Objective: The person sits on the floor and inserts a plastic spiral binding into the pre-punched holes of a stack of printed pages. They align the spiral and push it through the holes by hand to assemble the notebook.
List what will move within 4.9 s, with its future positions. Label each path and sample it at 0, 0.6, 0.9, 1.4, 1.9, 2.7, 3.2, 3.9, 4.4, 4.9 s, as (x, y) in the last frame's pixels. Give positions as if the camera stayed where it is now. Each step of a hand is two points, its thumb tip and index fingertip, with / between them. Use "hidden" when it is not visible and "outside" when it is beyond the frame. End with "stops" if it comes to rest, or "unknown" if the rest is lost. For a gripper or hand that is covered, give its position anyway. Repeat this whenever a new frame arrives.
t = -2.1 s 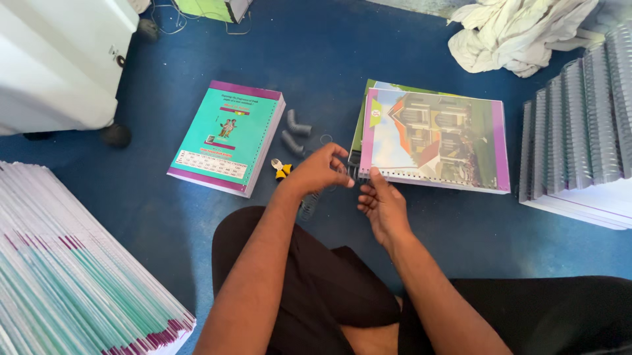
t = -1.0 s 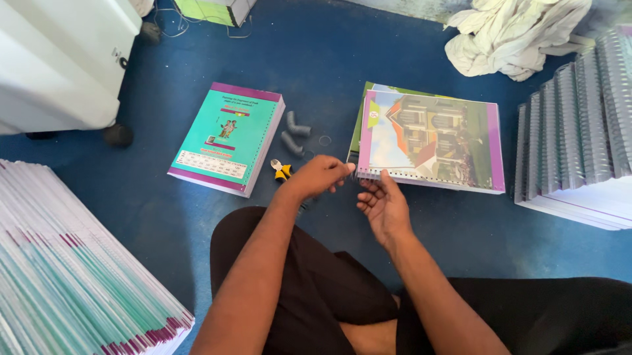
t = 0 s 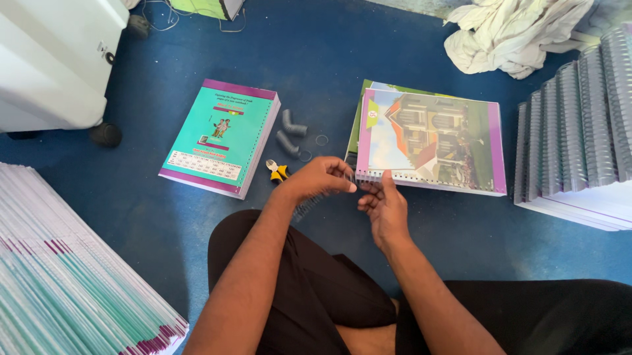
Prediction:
left hand: (353, 189)/(349, 179) (356, 170)/(347, 187) (356, 188)/(351, 174) (353, 170)/(350, 169) (352, 187)/(352, 160) (352, 185)/(348, 158) (351, 167)/(348, 169) (352, 174)/(348, 166) (351, 189)/(350, 155) (353, 192)/(350, 163)
right hand: (391, 172)/(367, 179) (387, 172)/(367, 177) (389, 173)/(368, 180) (377, 177)/(369, 172) (379, 172)/(366, 177) (375, 173)/(372, 180) (370, 178)/(375, 170) (379, 176)/(371, 171) (377, 173)/(369, 184) (374, 174)/(366, 183)

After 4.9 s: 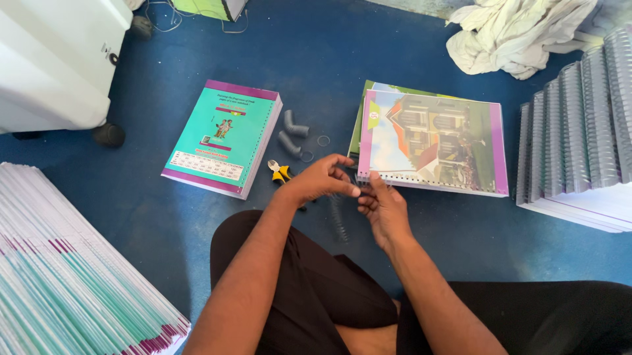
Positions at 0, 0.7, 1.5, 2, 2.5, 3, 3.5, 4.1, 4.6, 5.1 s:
grey plastic spiral coil: (335, 200) (333, 176) (332, 177) (331, 174) (331, 175) (330, 174) (329, 173) (330, 173) (326, 165) (335, 179)
left hand: (354, 193)/(351, 163) (339, 184)/(334, 153) (366, 171)/(369, 176) (362, 169)/(365, 171) (362, 163)/(360, 175) (351, 170)/(349, 167) (362, 164)/(359, 168) (356, 165)/(357, 168) (358, 171)/(343, 166) (316, 182)/(345, 189)
right hand: (376, 174)/(367, 183) (373, 185)/(367, 185) (387, 190)/(383, 192) (385, 185)/(379, 191) (384, 186)/(384, 187) (387, 181)/(384, 186) (386, 179)/(378, 182) (387, 173)/(376, 183) (389, 174)/(381, 182) (391, 175)/(382, 182)

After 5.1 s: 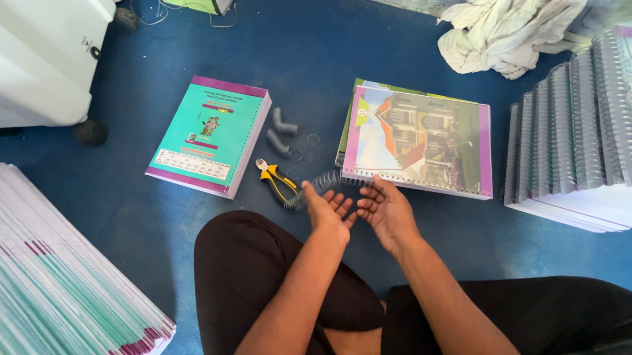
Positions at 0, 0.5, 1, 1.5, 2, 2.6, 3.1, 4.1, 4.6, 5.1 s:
left hand: (304, 184)/(334, 191) (293, 196)/(313, 199) (278, 186)/(282, 186) (338, 172)/(349, 172) (346, 173)/(345, 175) (338, 168)/(342, 170) (347, 162)/(343, 174) (330, 164)/(338, 163) (347, 165)/(344, 174) (333, 174)/(333, 174)

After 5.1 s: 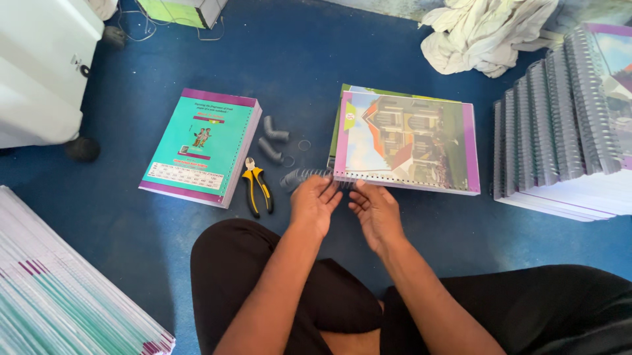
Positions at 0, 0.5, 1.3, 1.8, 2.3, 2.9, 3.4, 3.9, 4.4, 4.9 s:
left hand: (323, 178)/(324, 178) (330, 167)/(322, 174) (336, 173)/(332, 176) (331, 172)/(330, 172) (332, 168)/(333, 172) (337, 169)/(335, 173) (335, 169)/(328, 177) (328, 176)/(324, 171) (334, 169)/(328, 177) (336, 178)/(322, 171)

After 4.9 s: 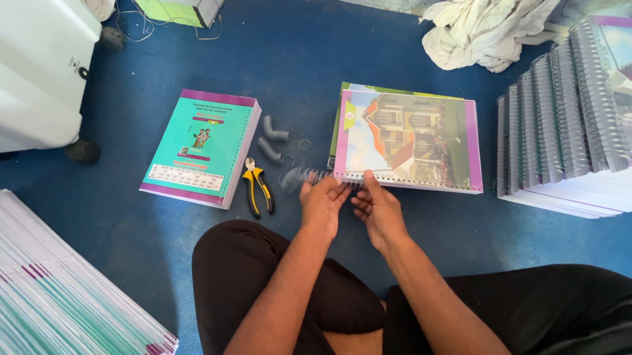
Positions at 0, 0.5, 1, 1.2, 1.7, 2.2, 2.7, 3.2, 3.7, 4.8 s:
left hand: (336, 178)/(323, 170) (333, 167)/(338, 173) (341, 172)/(329, 173) (340, 167)/(336, 174) (339, 172)/(330, 163) (338, 174)/(329, 168) (336, 169)/(337, 166) (340, 171)/(337, 174) (337, 172)/(337, 166) (342, 176)/(336, 175)

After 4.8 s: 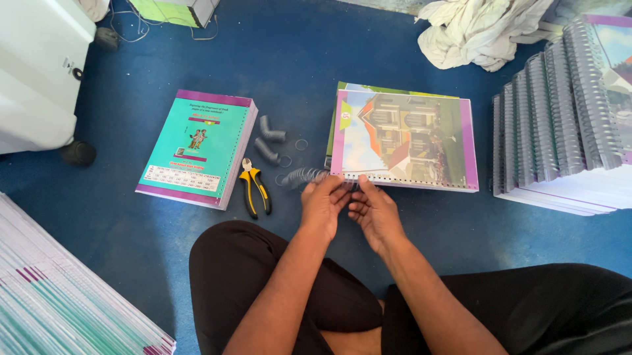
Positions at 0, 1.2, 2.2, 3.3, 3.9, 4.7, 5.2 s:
left hand: (338, 176)/(333, 175) (328, 173)/(334, 169) (336, 177)/(329, 164) (338, 173)/(334, 170) (337, 180)/(323, 165) (335, 179)/(328, 164) (330, 167)/(339, 173)
right hand: (363, 178)/(359, 189) (365, 180)/(360, 188) (380, 176)/(361, 185) (374, 174)/(358, 182) (369, 177)/(365, 184) (369, 176)/(367, 180) (364, 184)/(365, 175)

